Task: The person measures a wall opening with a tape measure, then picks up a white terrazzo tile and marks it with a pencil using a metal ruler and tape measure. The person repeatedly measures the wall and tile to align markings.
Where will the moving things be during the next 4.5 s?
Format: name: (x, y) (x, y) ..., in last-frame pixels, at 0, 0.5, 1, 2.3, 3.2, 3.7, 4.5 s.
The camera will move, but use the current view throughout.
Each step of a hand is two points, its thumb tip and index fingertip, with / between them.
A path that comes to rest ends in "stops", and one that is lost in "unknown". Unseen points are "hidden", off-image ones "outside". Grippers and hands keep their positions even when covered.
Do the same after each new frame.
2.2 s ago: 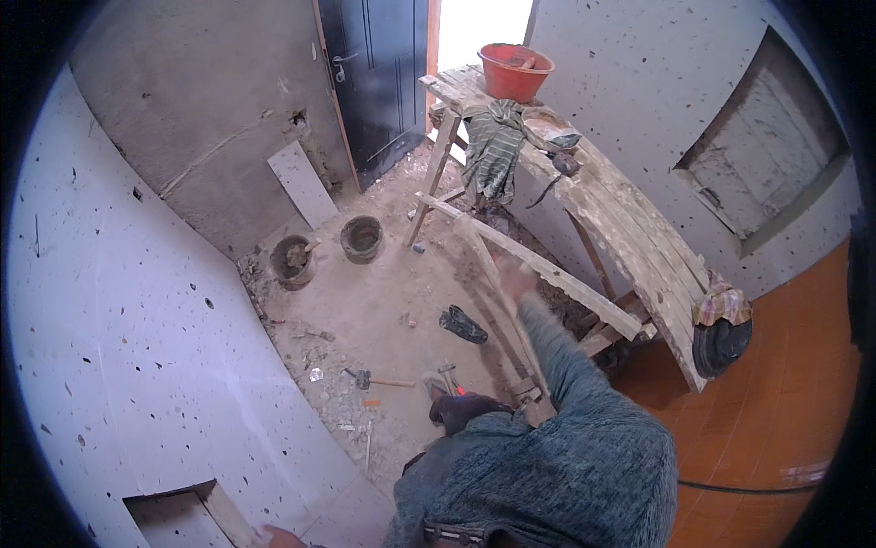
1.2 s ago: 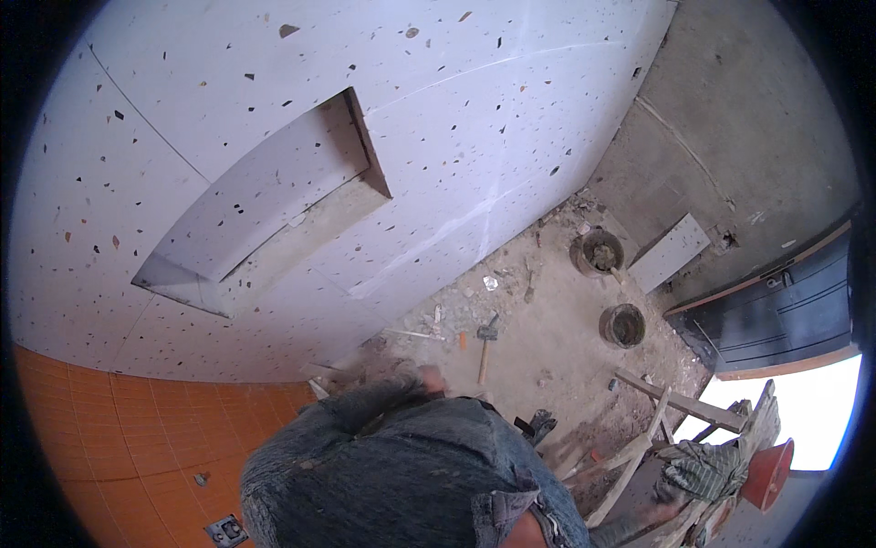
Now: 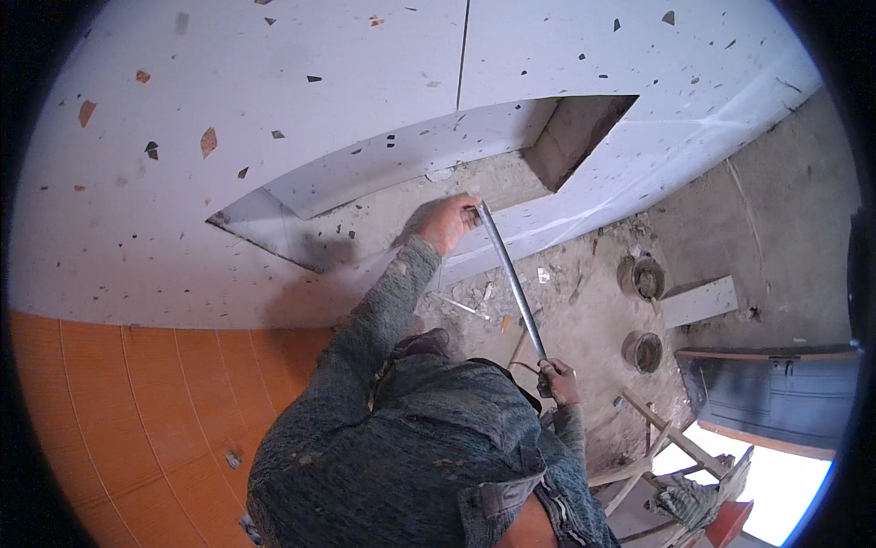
red and black tape measure: (547, 382) (563, 359) (579, 346) (605, 340) (593, 341) (588, 343) (483, 348)
left hand: (471, 198)/(477, 198) (481, 207)/(473, 193) (478, 221)/(477, 210) (551, 241)/(553, 225) (496, 258)/(496, 245) (470, 258)/(470, 245) (470, 328)/(479, 334)
right hand: (545, 362)/(540, 367) (568, 336)/(562, 344) (583, 322)/(580, 331) (606, 317)/(604, 325) (596, 317)/(593, 329) (591, 319)/(587, 329) (481, 340)/(479, 347)

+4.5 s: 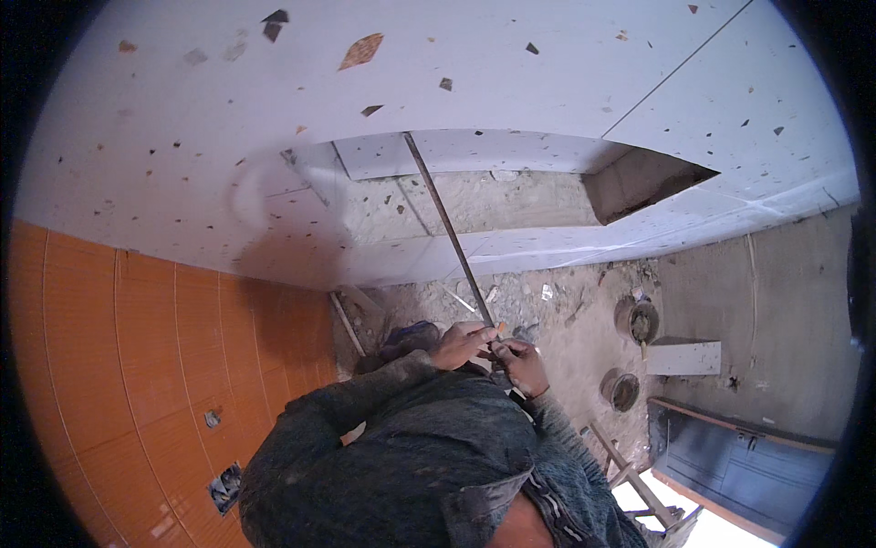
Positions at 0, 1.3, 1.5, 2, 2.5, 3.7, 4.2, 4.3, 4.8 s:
red and black tape measure: (498, 355) (391, 384) (389, 384) (391, 384) (403, 380) (518, 373) (566, 393) (570, 389) (589, 372)
left hand: (493, 334)/(498, 341) (392, 350)/(400, 366) (391, 349)/(401, 365) (393, 351)/(400, 366) (407, 352)/(415, 368) (538, 381)/(531, 377) (571, 404)/(572, 391) (576, 409)/(575, 393) (568, 397)/(568, 374)
right hand: (497, 346)/(492, 352) (472, 350)/(468, 347) (468, 346)/(464, 343) (463, 347)/(463, 341) (460, 351)/(462, 343) (616, 498)/(611, 500) outside outside outside

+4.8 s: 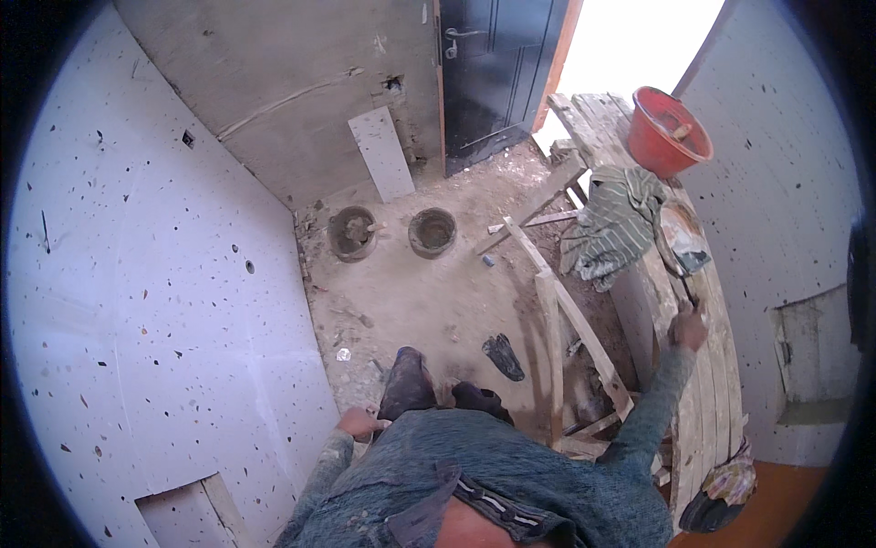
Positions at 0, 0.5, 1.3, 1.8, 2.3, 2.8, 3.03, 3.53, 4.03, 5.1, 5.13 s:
red and black tape measure: (365, 390) (360, 351) hidden hidden hidden hidden hidden (363, 144) hidden hidden hidden
black marker with white end: (687, 292) (585, 244) (436, 126) (440, 112) (432, 124) (417, 111) (407, 105) (375, 106) (372, 111) (356, 86) (355, 82)
white terrazzo tile with dark corner chip: hidden hidden hidden hidden (356, 65) (356, 65) (356, 65) (348, 75) (349, 82) (314, 52) (312, 49)
left hand: (388, 425)/(373, 413) (379, 360)/(370, 357) (371, 270)/(360, 281) (367, 165)/(355, 153) (371, 143)/(364, 126) (373, 142)/(365, 129) (376, 146)/(369, 140) (370, 138)/(365, 141) (373, 138)/(365, 142) stops
right hand: (687, 305)/(695, 301) (589, 259)/(596, 256) (451, 162)/(457, 161) (455, 149)/(459, 150) (444, 158)/(448, 159) (430, 141)/(434, 142) (416, 128)/(420, 130) (392, 119)/(387, 112) (387, 124)/(387, 119) (375, 103)/(373, 98) (375, 98)/(372, 94)

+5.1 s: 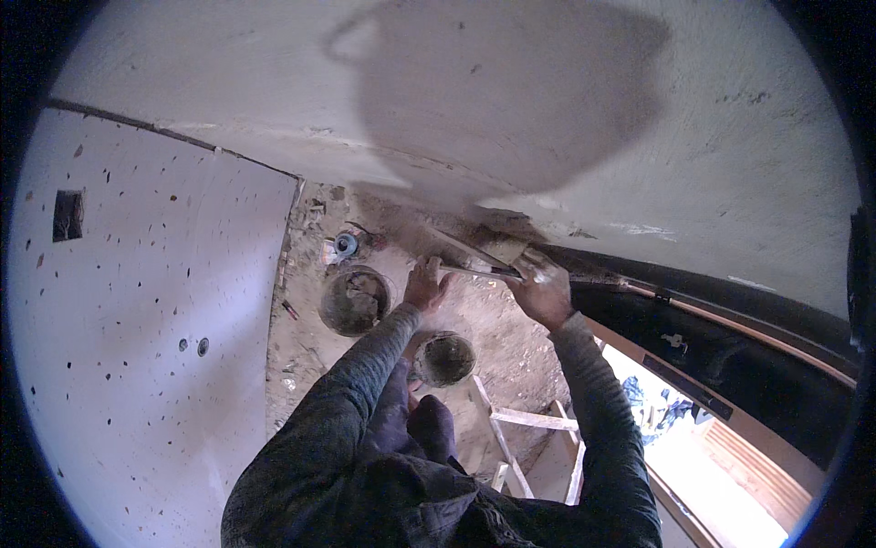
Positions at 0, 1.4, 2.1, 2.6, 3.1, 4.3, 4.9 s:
black marker with white end: (504, 275) (741, 531) outside (353, 457) (372, 498) (255, 401) (268, 382)
white terrazzo tile with dark corner chip: (467, 247) (597, 461) outside (323, 542) (282, 544) (283, 434) (292, 405)
white terrazzo tile with small flecks: (467, 271) (451, 232) stops
left hand: (452, 276)/(438, 258) (507, 320)/(511, 307) (311, 501)/(320, 493) (298, 541)/(307, 535) outside (300, 453)/(299, 446) (305, 428)/(304, 424)
right hand: (508, 280)/(514, 260) (689, 514)/(718, 490) outside (351, 468)/(371, 466) (372, 511)/(366, 500) (264, 411)/(264, 396) (273, 389)/(273, 376)

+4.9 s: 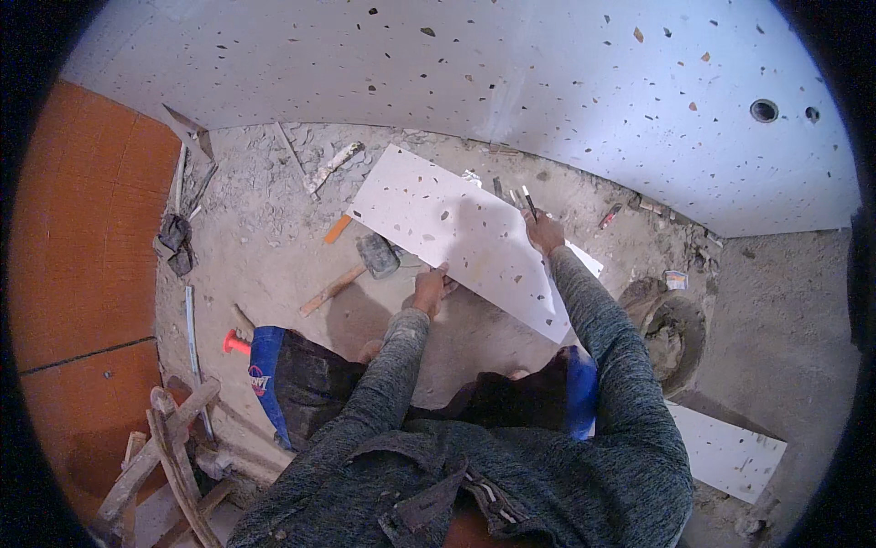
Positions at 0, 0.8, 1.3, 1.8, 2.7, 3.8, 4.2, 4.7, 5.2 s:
red and black tape measure: (446, 285) (439, 302) (468, 320) hidden hidden (511, 299) (471, 296) (455, 241) (457, 204)
black marker with white end: (530, 204) (562, 223) (743, 403) hidden hidden (507, 276) (464, 273) (452, 231) (446, 195)
white terrazzo tile with dark corner chip: (472, 241) (489, 260) (512, 276) stops
rubber mallet with wooden handle: (357, 270) (357, 270) (357, 270) (357, 281) (358, 304) (347, 320) stops
left hand: (445, 264)/(447, 262) (446, 273)/(452, 281) (479, 297)/(478, 308) (425, 279)/(406, 255) (365, 307)/(358, 281) (501, 301)/(508, 288) (469, 304)/(465, 283) (431, 270)/(429, 267) (420, 262)/(417, 260)
right hand: (523, 212)/(534, 214) (560, 238)/(563, 233) (735, 395)/(733, 401) (687, 380)/(696, 381) (699, 399)/(708, 393) (499, 313)/(514, 278) (465, 281)/(469, 288) (454, 259)/(461, 237) (447, 222)/(457, 198)

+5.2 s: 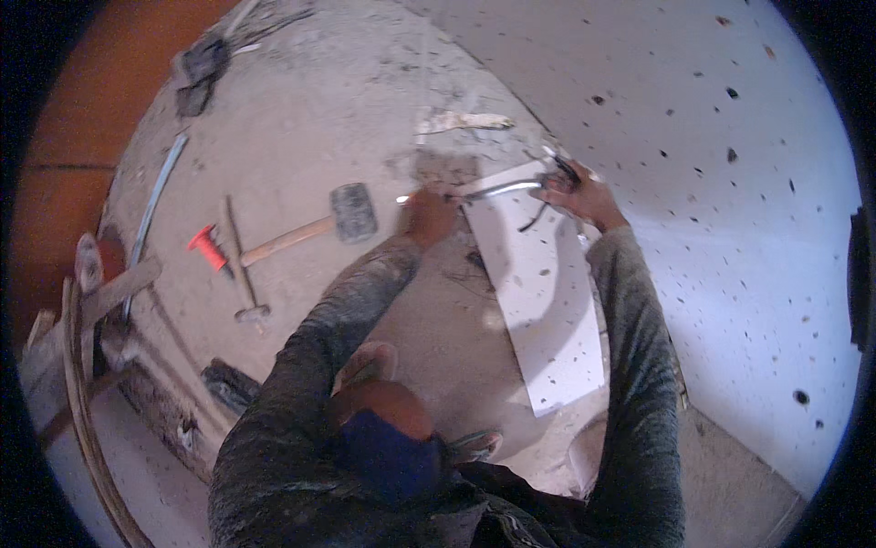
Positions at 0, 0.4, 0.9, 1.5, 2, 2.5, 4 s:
black marker with white end: (558, 162) (553, 153) (556, 162) (564, 174) (532, 208) (513, 194) (557, 178)
left hand: (459, 202)/(453, 195) (456, 197)/(449, 194) (464, 194)/(449, 191) (462, 197)/(453, 193) (466, 194)/(466, 178) (469, 210)/(470, 198) (472, 199)/(468, 185)
right hand: (543, 195)/(561, 172) (540, 183)/(555, 165) (547, 185)/(561, 160) (554, 183)/(555, 184) (521, 201)/(514, 201) (490, 196)/(488, 210) (553, 173)/(571, 159)

